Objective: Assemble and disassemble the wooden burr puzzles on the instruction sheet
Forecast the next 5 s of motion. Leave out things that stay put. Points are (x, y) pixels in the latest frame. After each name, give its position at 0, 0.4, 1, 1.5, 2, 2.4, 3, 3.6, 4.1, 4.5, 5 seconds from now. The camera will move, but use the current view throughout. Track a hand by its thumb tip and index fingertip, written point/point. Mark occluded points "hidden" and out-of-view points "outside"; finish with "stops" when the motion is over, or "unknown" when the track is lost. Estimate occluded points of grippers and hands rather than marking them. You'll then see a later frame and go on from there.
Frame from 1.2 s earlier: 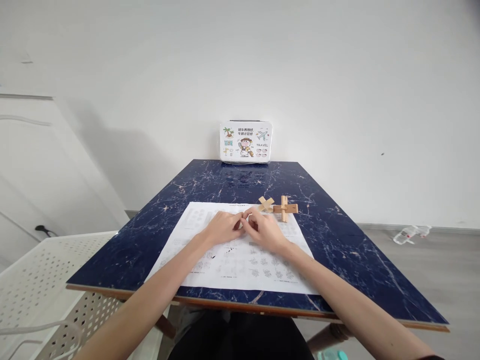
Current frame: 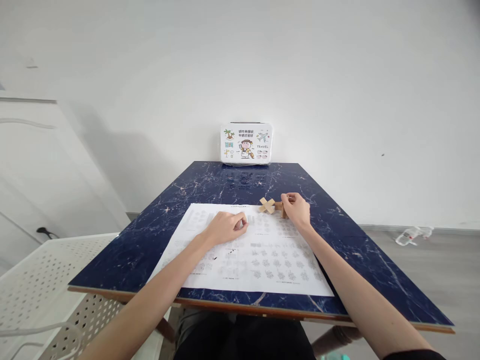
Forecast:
brown notched wooden puzzle piece: (281, 206) (286, 202) (264, 215) (258, 214) (240, 221) (232, 236) (229, 241) (228, 237) (230, 242) (235, 240) (234, 237)
brown wooden puzzle piece with oval slot: hidden hidden hidden hidden hidden hidden hidden hidden (226, 244) (225, 245) (224, 230)
left hand: (245, 224)/(243, 227) (245, 225)/(243, 227) (246, 209)/(249, 223) (252, 212)/(252, 225) (232, 219)/(232, 225) (235, 247)/(225, 220) (237, 259)/(225, 225) (234, 255)/(218, 220) (236, 260)/(220, 222) (235, 258)/(220, 224) (232, 253)/(231, 244)
right hand: (283, 195)/(284, 198) (292, 190)/(294, 193) (264, 199)/(262, 204) (262, 199)/(257, 204) (247, 218)/(247, 225) (238, 233)/(238, 239) (237, 240)/(235, 240) (235, 239)/(233, 240) (234, 239)/(235, 242) (237, 234)/(240, 238) (238, 231)/(241, 235)

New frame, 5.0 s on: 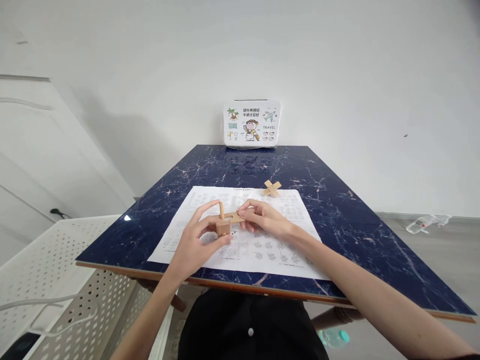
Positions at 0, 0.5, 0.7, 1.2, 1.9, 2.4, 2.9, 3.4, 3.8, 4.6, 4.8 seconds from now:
brown notched wooden puzzle piece: (233, 218) (236, 203) (233, 208) (231, 220) (237, 220) (227, 230) (218, 224) (193, 198) (194, 194) stops
brown notched wooden puzzle piece: (223, 229) (208, 226) (214, 231) (214, 231) (214, 231) (214, 231) (212, 227) hidden hidden (187, 195) (187, 195)
brown wooden puzzle piece with oval slot: (222, 211) (231, 203) (228, 208) (223, 224) (198, 226) (200, 230) hidden hidden hidden (179, 199) (179, 199)
left hand: (231, 234)/(229, 225) (206, 213)/(207, 220) (210, 214)/(207, 211) (234, 242)/(213, 197) (206, 243)/(200, 205) (209, 249)/(210, 210) (225, 231)/(224, 208) (204, 197)/(198, 188) (203, 193)/(196, 186) (184, 176)/(183, 179) (184, 176)/(183, 180)
right hand: (238, 212)/(241, 217) (245, 199)/(249, 205) (243, 202)/(246, 207) (240, 213)/(241, 218) (244, 203)/(241, 211) (236, 218)/(229, 213) (238, 222)/(230, 219) (241, 221)/(235, 220) (244, 208)/(241, 210) (264, 189)/(262, 182) (265, 188)/(262, 182)

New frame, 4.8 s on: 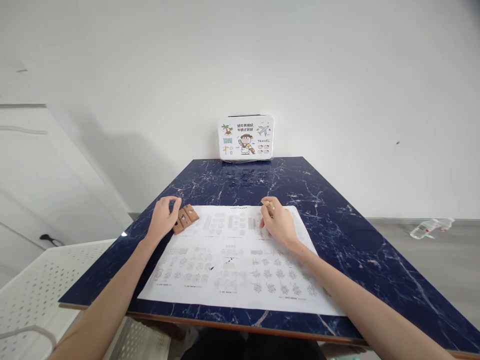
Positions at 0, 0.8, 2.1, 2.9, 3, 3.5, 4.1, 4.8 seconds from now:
small pale wooden puzzle piece: (270, 207) (277, 201) (266, 197) (243, 214) (241, 214) (238, 213) (239, 216) (248, 206)
small pale wooden puzzle piece: hidden hidden hidden hidden hidden hidden (228, 221) (222, 213)
left hand: (180, 200)/(180, 203) (173, 197)/(173, 199) (205, 204)/(205, 209) (249, 231)/(245, 212) (248, 230)/(242, 211) (243, 222)/(240, 215) (247, 233)/(245, 213) (231, 220)/(222, 209)
right hand: (263, 210)/(261, 203) (263, 209)/(259, 201) (263, 201)/(262, 205) (249, 214)/(249, 215) (247, 214)/(248, 218) (247, 222)/(245, 218) (244, 229)/(245, 228) (252, 211)/(259, 218)

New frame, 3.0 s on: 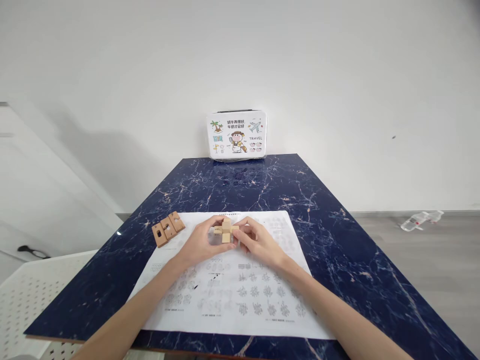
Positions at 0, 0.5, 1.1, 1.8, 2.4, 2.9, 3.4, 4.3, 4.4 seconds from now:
small pale wooden puzzle piece: (226, 231) (222, 230) (224, 232) (234, 220) (229, 237) (241, 222) (233, 225) (221, 227) (217, 222)
small pale wooden puzzle piece: hidden hidden (213, 236) (209, 223) (216, 234) (212, 228) (207, 224) (210, 232) (206, 227)
small pale wooden puzzle piece: hidden hidden hidden (235, 212) (221, 228) (210, 221) (213, 223) (216, 229) (212, 224)
left hand: (235, 244)/(229, 223) (229, 236)/(227, 227) (233, 249)/(233, 225) (219, 230)/(210, 218) (232, 243)/(230, 219) (218, 230)/(211, 210) (217, 233)/(211, 218) (228, 236)/(224, 220) (225, 231)/(219, 218)
right hand: (233, 230)/(235, 232) (233, 237)/(232, 232) (231, 244)/(232, 242) (240, 224)/(247, 229) (231, 238)/(238, 240) (245, 225)/(251, 227) (243, 232)/(244, 232) (234, 241)/(227, 238) (235, 242)/(228, 238)

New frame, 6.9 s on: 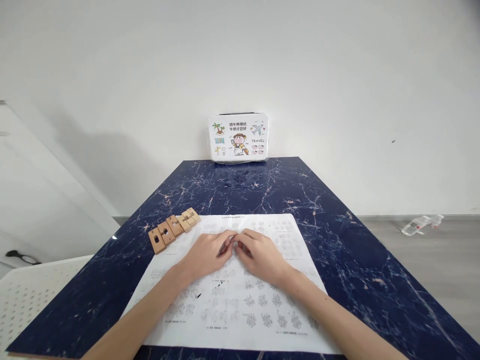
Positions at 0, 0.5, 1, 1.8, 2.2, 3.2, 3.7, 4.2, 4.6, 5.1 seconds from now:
brown notched wooden puzzle piece: (175, 225) (175, 225) (175, 225) (175, 225) (175, 225) (175, 225) (171, 228) (173, 228) (166, 240) (219, 256)
brown notched wooden puzzle piece: (166, 233) (166, 233) (166, 233) (166, 233) (166, 233) (166, 233) (162, 234) (164, 233) (157, 246) (209, 262)
brown wooden puzzle piece with oval slot: (157, 240) (157, 240) (157, 240) (157, 240) (157, 240) (155, 240) (154, 241) (159, 241) (175, 254) (201, 274)
left hand: (231, 245)/(236, 240) (230, 246)/(236, 241) (229, 247)/(236, 242) (228, 247)/(235, 243) (227, 249)/(234, 244) (183, 242)/(178, 224) (176, 239)/(162, 222) (180, 236)/(167, 220) (172, 246)/(157, 230) (219, 271)/(210, 238)

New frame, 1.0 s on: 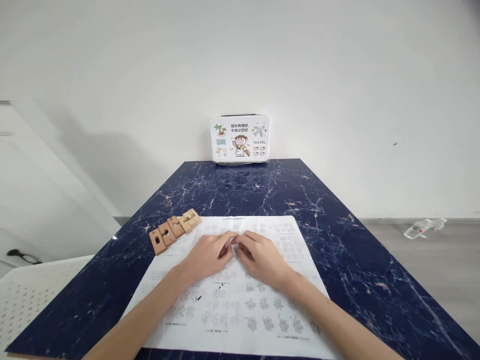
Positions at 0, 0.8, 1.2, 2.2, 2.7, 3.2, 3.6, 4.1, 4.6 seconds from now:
brown notched wooden puzzle piece: (175, 226) (175, 226) (175, 226) (175, 226) (173, 228) (174, 228) (167, 240) (219, 258) (232, 264)
brown notched wooden puzzle piece: (167, 234) (167, 234) (167, 234) (167, 234) (164, 234) (166, 234) (158, 246) (209, 263) (221, 268)
brown wooden puzzle piece with oval slot: (157, 241) (157, 241) (157, 241) (156, 241) (156, 241) (160, 242) (175, 255) (201, 276) (210, 279)
left hand: (230, 248)/(237, 243) (229, 249)/(236, 244) (228, 250)/(235, 246) (184, 243)/(179, 225) (177, 240)/(163, 222) (181, 236)/(168, 220) (173, 247)/(158, 231) (220, 272)/(211, 239) (231, 287)/(221, 244)

